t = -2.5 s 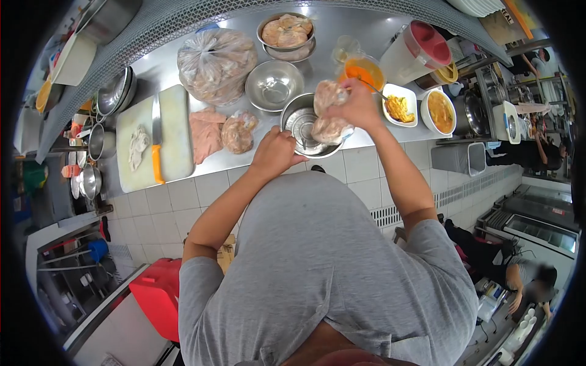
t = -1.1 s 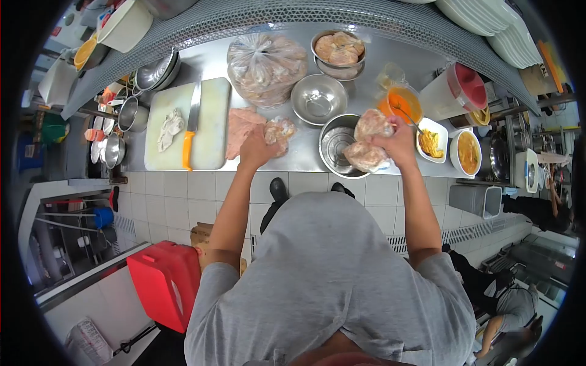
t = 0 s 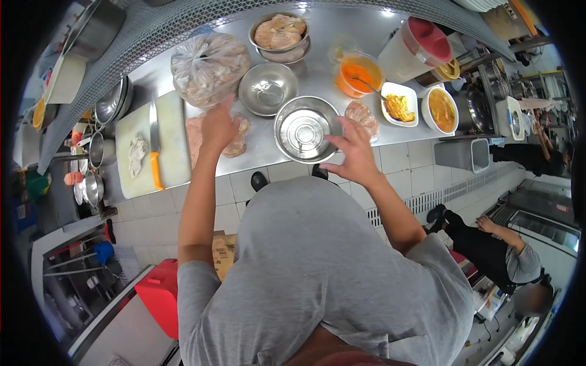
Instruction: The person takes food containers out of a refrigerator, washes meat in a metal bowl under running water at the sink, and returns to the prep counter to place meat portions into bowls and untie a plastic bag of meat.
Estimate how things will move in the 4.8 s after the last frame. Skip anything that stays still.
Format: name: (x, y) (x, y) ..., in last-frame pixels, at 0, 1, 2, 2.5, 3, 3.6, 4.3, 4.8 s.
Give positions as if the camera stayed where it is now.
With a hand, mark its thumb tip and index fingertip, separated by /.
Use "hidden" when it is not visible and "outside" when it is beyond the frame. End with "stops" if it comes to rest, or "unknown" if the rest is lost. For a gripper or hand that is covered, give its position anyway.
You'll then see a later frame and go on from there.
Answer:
large clear plastic bag of meat portions: (210, 69) (210, 69) (238, 103) (245, 114) (250, 112) (250, 113) (251, 118) (250, 119)
shallow steel bowl: (268, 89) (140, 144) (145, 139) stops
deep steel pot: (308, 129) (327, 118) stops
small bag of brownish meat: (235, 136) (235, 136) (206, 144) (197, 150) stops
left hand: (239, 119)/(230, 99) (148, 167)/(135, 162) (212, 162)/(201, 144) (243, 123)/(222, 95) (240, 115)/(230, 92) (236, 110)/(230, 90) (236, 109)/(237, 95) (241, 108)/(239, 100)
right hand: (328, 160)/(333, 137) (217, 93)/(222, 70) (240, 115)/(250, 118) (255, 121)/(254, 116) (254, 123)/(254, 112) (240, 122)/(249, 115) (243, 99)/(248, 93) (236, 86)/(239, 91)

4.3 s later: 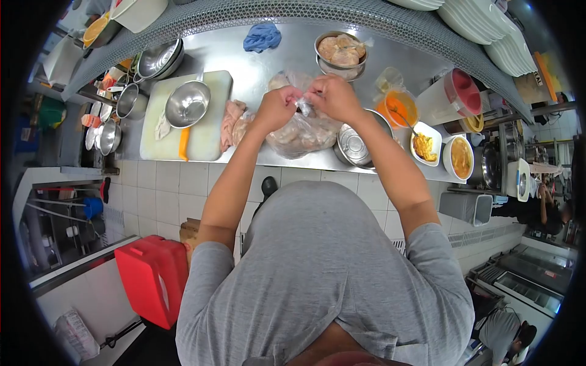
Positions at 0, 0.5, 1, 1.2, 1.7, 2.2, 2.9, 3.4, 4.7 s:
left hand: (294, 105)/(297, 92) (299, 104)/(298, 97) (298, 105)/(297, 97) (299, 106)/(298, 97) (297, 114)/(300, 99) (296, 113)/(299, 93) (297, 111)/(298, 96) (294, 112)/(294, 92) (291, 117)/(296, 105)
right hand: (308, 96)/(313, 93) (305, 83)/(306, 88) (311, 99)/(319, 103) (304, 106)/(310, 111) (321, 104)/(323, 109) (315, 105)/(319, 109) (320, 89)/(320, 87) (307, 113)/(306, 107) (315, 112)/(320, 113)

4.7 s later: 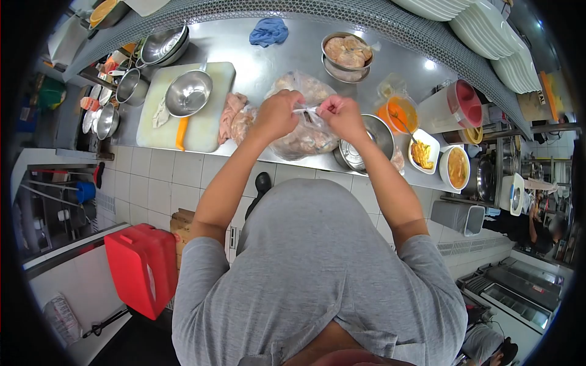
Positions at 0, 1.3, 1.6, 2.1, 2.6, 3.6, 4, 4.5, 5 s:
left hand: (293, 114)/(298, 103) (295, 102)/(287, 103) (298, 100)/(292, 101) (292, 98)/(290, 97) (291, 97)/(285, 97) (274, 91)/(275, 84) (284, 89)/(287, 79) (259, 88)/(264, 79) (268, 144)/(266, 128)
right hand: (318, 111)/(323, 113) (321, 101)/(324, 99) (314, 107)/(316, 103) (299, 101)/(304, 94) (292, 99)/(298, 94) (297, 102)/(303, 97) (297, 100)/(304, 97) (306, 103)/(312, 97) (317, 91)/(320, 89)

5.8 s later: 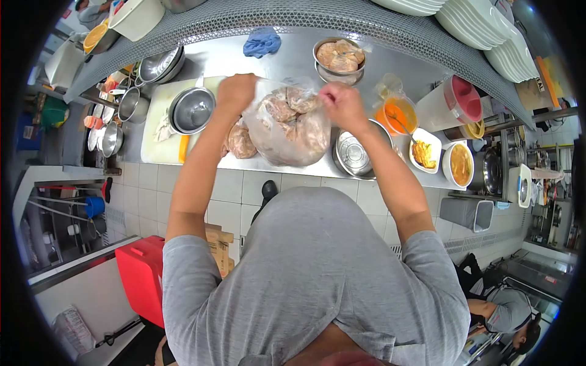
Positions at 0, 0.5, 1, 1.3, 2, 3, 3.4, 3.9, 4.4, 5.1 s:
large clear plastic bag of meat portions: (287, 122) (295, 122) (292, 121) (296, 123) (298, 123) (300, 128) (298, 127) (294, 126) stops
wrapped meat portion: hidden hidden (312, 122) (332, 108) (361, 142) (367, 141) stops
wrapped meat portion: hidden hidden hidden hidden hidden (340, 119) (352, 155) (350, 154) stops
wrapped meat portion: hidden hidden (271, 132) (271, 132) (271, 132) (271, 132) (271, 132) (271, 132) (270, 136) (374, 158)
left hand: (256, 83)/(251, 85) (284, 133)/(280, 120) (282, 169)/(280, 161) (278, 167)/(282, 161) (267, 173)/(278, 167) (267, 173)/(280, 170) (264, 173)/(277, 169) (264, 179)/(278, 175) (257, 177)/(271, 173) (259, 168)/(274, 165)
right hand: (322, 96)/(324, 95) (305, 133)/(306, 115) (313, 138)/(326, 113) (340, 110)/(345, 92) (362, 146)/(364, 135) (365, 132)/(376, 117) (367, 164)/(371, 159) (329, 133)/(333, 124) (268, 145)/(276, 135) (390, 155)/(378, 146)

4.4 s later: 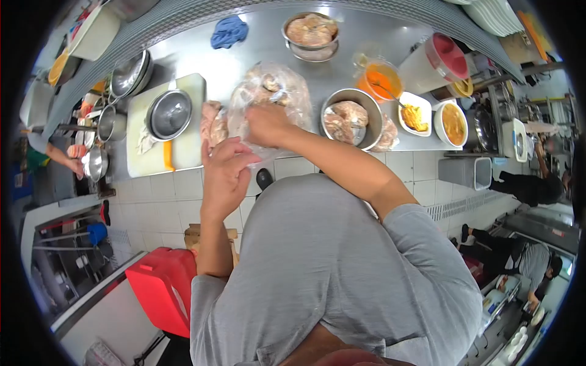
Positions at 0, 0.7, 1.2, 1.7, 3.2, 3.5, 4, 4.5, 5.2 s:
small bag of pink meat: hidden hidden hidden hidden hidden hidden hidden (382, 143) (337, 118)
wrapped meat portion: (251, 124) (363, 129) (360, 133) hidden (353, 133) stops
left hand: (243, 169)/(256, 162) (244, 160)/(258, 153) (242, 160)/(256, 153) (239, 159)/(252, 151) (237, 144)/(250, 136) (229, 143)/(242, 132) (219, 153)/(203, 134) (229, 143)/(213, 121) (271, 126)/(268, 104)
right hand: (251, 134)/(257, 122) (379, 122)/(365, 116) (370, 119)/(362, 120) (323, 116)/(318, 107) (350, 118)/(355, 108) (345, 116)/(343, 111) (378, 143)/(397, 143) (387, 142)/(391, 139) (342, 132)/(352, 110)

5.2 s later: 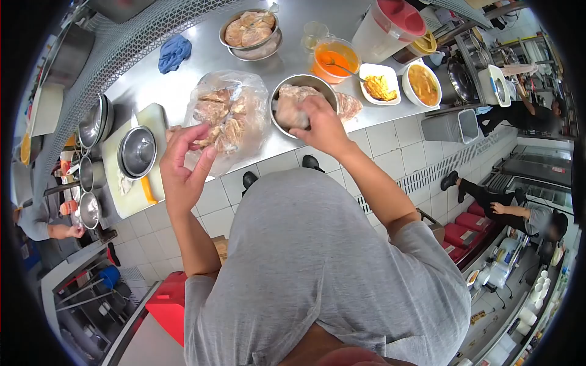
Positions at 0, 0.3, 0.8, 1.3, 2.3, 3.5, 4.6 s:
small bag of pink meat: (348, 106) (348, 106) (347, 110) (343, 116) (307, 111) (301, 115) (294, 117)
left hand: (213, 149)/(205, 128) (203, 158)/(197, 139) (185, 168)/(177, 154) (191, 164)/(184, 151) (188, 167)/(181, 153) (187, 164)/(180, 150) (177, 158)/(172, 138)
right hand: (298, 127)/(302, 101) (292, 122)/(288, 119) (349, 111)/(356, 99) (342, 124)/(357, 118) (317, 120)/(306, 99) (303, 108)/(294, 100) (280, 88)/(292, 83)

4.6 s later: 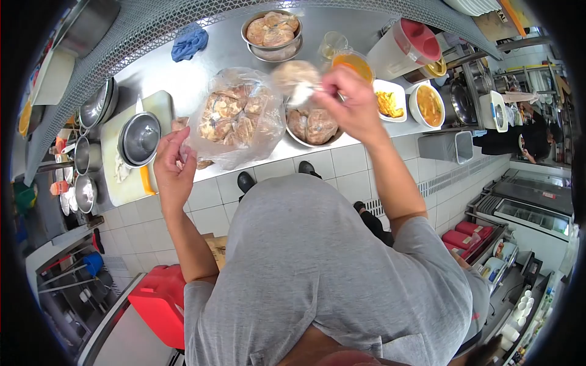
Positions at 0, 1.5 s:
wrapped meat portion: (296, 80) (313, 104)
left hand: (190, 151)/(187, 130) (210, 168)/(187, 149)
right hand: (312, 95)/(323, 92) (286, 140)/(286, 128)

